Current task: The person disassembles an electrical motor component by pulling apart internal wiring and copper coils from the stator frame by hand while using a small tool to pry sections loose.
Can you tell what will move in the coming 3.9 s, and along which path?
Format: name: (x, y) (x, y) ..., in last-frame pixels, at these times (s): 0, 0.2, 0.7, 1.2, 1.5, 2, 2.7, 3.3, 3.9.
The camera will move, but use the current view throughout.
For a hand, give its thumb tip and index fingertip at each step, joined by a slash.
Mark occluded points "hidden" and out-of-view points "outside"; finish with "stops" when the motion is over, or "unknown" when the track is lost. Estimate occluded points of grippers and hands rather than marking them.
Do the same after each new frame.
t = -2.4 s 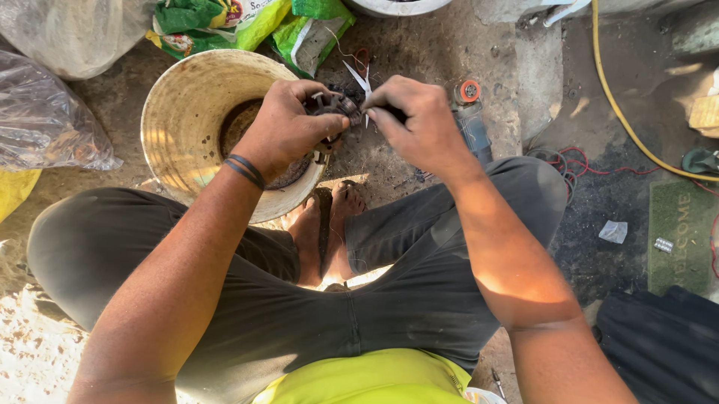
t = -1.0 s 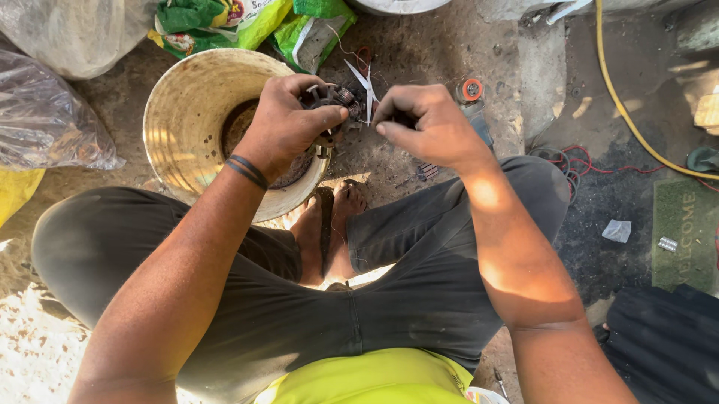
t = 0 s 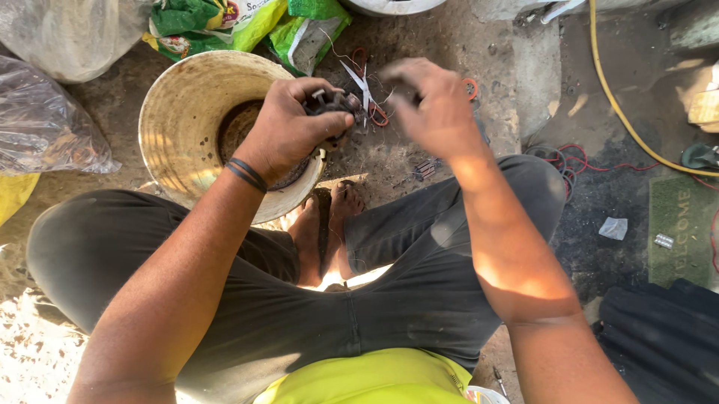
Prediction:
thin copper wire strand: (384, 99) (364, 110) (374, 86) (389, 100) (365, 112) (362, 111) (357, 111) (396, 51) (378, 38)
left hand: (350, 117)/(346, 111) (349, 118)/(345, 113) (334, 107)/(329, 98) (335, 106)/(333, 96) (346, 114)/(342, 108) (346, 117)/(344, 108) (340, 113)/(335, 106) (350, 112)/(352, 106) (341, 113)/(338, 104)
right hand: (389, 95)/(388, 90) (373, 115)/(367, 106) (381, 113)/(375, 107) (403, 103)/(399, 92) (378, 118)/(369, 100) (384, 102)/(384, 101) (363, 117)/(357, 100) (388, 91)/(392, 90) (367, 135)/(357, 99)

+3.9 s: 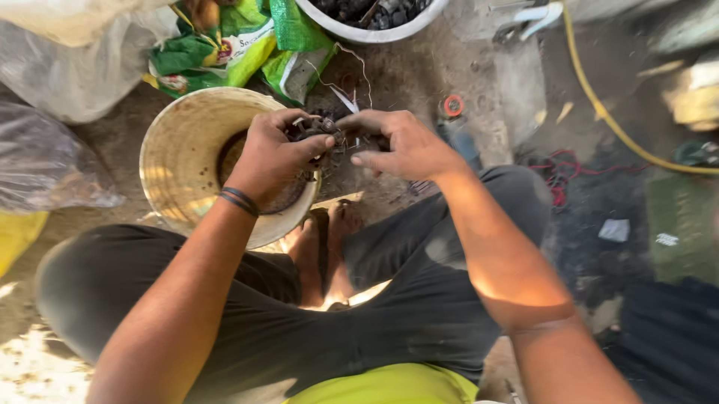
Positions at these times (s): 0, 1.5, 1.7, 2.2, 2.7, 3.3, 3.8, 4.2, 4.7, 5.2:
dark motor stator: (317, 135) (305, 128) (309, 130) (307, 131) (318, 133) (316, 121) (319, 123) (314, 122) (333, 128) (324, 146)
thin copper wire strand: (363, 73) (375, 68) (357, 69) (357, 79) (369, 74) (383, 68) (379, 73) (370, 81) (395, 60) (368, 103)
left hand: (333, 143)/(331, 135) (316, 127)/(308, 124) (323, 133)/(319, 130) (322, 130)/(319, 127) (329, 145)/(319, 138) (325, 126)/(309, 115) (329, 127)/(316, 116) (318, 124)/(302, 108) (344, 140)/(330, 123) (336, 159)/(331, 136)
right hand: (359, 162)/(348, 129) (374, 140)/(368, 110) (350, 144)/(343, 120) (369, 128)/(371, 126) (376, 115)/(365, 91) (348, 131)/(346, 122) (385, 110)/(382, 104) (398, 91)/(394, 68) (368, 119)/(370, 111) (382, 95)/(381, 88)

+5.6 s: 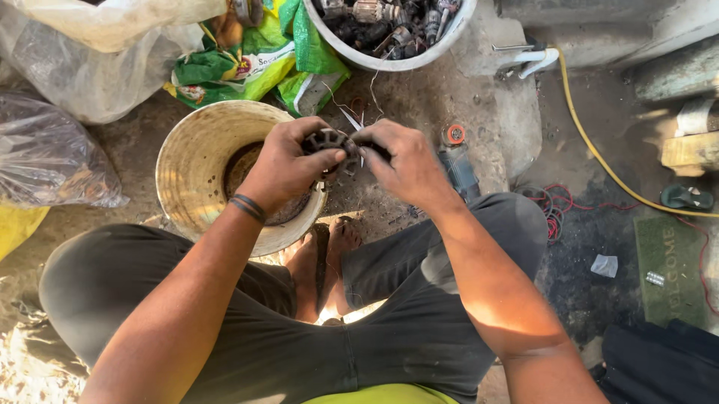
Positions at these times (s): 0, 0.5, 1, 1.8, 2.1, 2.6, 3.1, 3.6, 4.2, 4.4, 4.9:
dark motor stator: (330, 146) (336, 148) (333, 147) (344, 152) (353, 151) (352, 143) (351, 154) (346, 170) (352, 156) (338, 144) (331, 149)
thin copper wire strand: (373, 92) (382, 105) (399, 128) (391, 105) (391, 110) (413, 124) (381, 104) (381, 115) (390, 98) (384, 98) (420, 108)
left hand: (343, 156)/(337, 150) (345, 159)/(335, 143) (338, 154)/(323, 143) (350, 164)/(337, 153) (362, 166)/(355, 154) (355, 146)/(347, 134) (356, 168)/(349, 152) (356, 182)/(359, 165) (357, 169)/(353, 150) (347, 153)/(340, 133) (343, 159)/(338, 143)
right hand: (368, 150)/(358, 133) (379, 140)/(382, 138) (387, 142)/(394, 110) (367, 160)/(361, 140) (387, 153)/(384, 144) (416, 125)/(418, 114) (383, 136)/(382, 127) (391, 117)/(392, 106) (383, 143)/(383, 136) (393, 146)/(392, 142) (375, 145)/(368, 117)

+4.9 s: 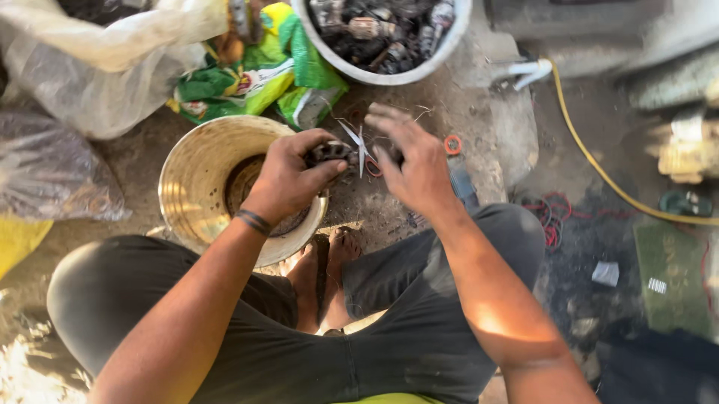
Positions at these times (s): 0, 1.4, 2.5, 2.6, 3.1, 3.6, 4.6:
dark motor stator: (333, 155) (338, 155) (351, 161) (341, 155) (344, 152) (339, 153) (346, 156)
thin copper wire strand: (420, 113) (386, 128) (440, 116) (445, 115) (382, 142) (384, 130) (384, 145)
left hand: (345, 165)/(339, 149) (349, 168)/(344, 151) (359, 173)/(356, 156) (356, 167)/(350, 153) (350, 164)/(345, 148) (349, 164)/(345, 145) (355, 170)/(350, 151)
right hand: (376, 150)/(369, 123) (386, 138)/(387, 111) (399, 140)/(398, 119) (389, 151)/(382, 125) (390, 145)/(392, 142) (390, 139)/(389, 116) (398, 139)/(399, 136)

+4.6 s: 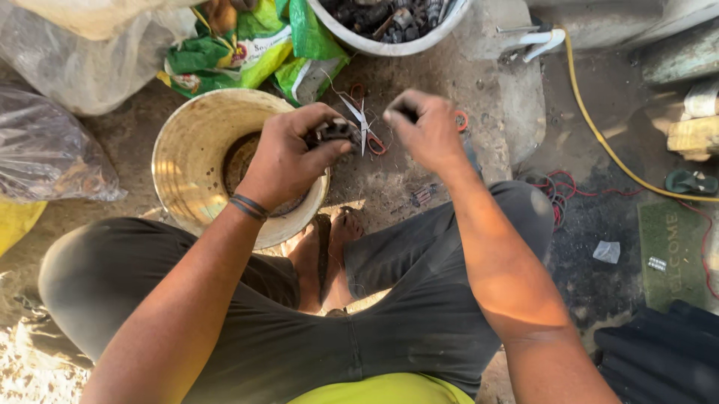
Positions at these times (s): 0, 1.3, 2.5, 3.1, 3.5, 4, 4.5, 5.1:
thin copper wire strand: (375, 120) (375, 101) (418, 85) (379, 128) (366, 106) (375, 91) (418, 79) (408, 77)
left hand: (345, 148)/(339, 127) (334, 142)/(325, 123) (341, 144)/(332, 126) (341, 143)/(335, 123) (337, 140)/(326, 119) (339, 149)/(334, 125) (339, 142)/(331, 122) (341, 151)/(337, 134)
right hand: (390, 113)/(391, 110) (377, 125)/(377, 97) (373, 129)/(368, 99) (393, 127)/(395, 126) (376, 128)/(372, 101) (372, 122)/(373, 118) (374, 130)/(371, 116) (358, 130)/(360, 128)

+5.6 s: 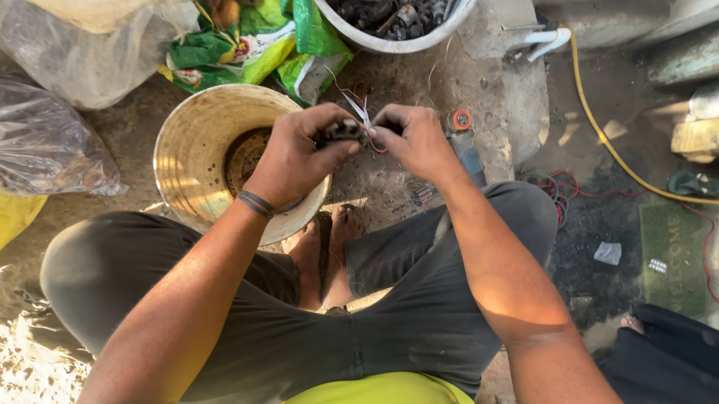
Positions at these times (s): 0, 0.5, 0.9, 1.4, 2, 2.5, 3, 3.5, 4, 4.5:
thin copper wire strand: (431, 76) (377, 102) (409, 85) (397, 98) (394, 92) (374, 143) (385, 148) (375, 131) (385, 150) (368, 133)
left hand: (356, 150)/(351, 129) (350, 137)/(346, 124) (343, 131)/(333, 117) (344, 136)/(335, 119) (349, 139)/(340, 123) (354, 151)/(347, 133) (347, 138)/(340, 121) (357, 152)/(353, 130) (361, 153)/(356, 135) (346, 136)/(337, 117)
right hand: (377, 125)/(377, 116) (371, 144)/(363, 127) (368, 136)/(365, 129) (387, 131)/(387, 129) (378, 135)/(372, 107) (375, 128)/(377, 127) (385, 117)/(388, 109) (378, 133)/(379, 127) (392, 113)/(394, 111) (369, 133)/(369, 126)

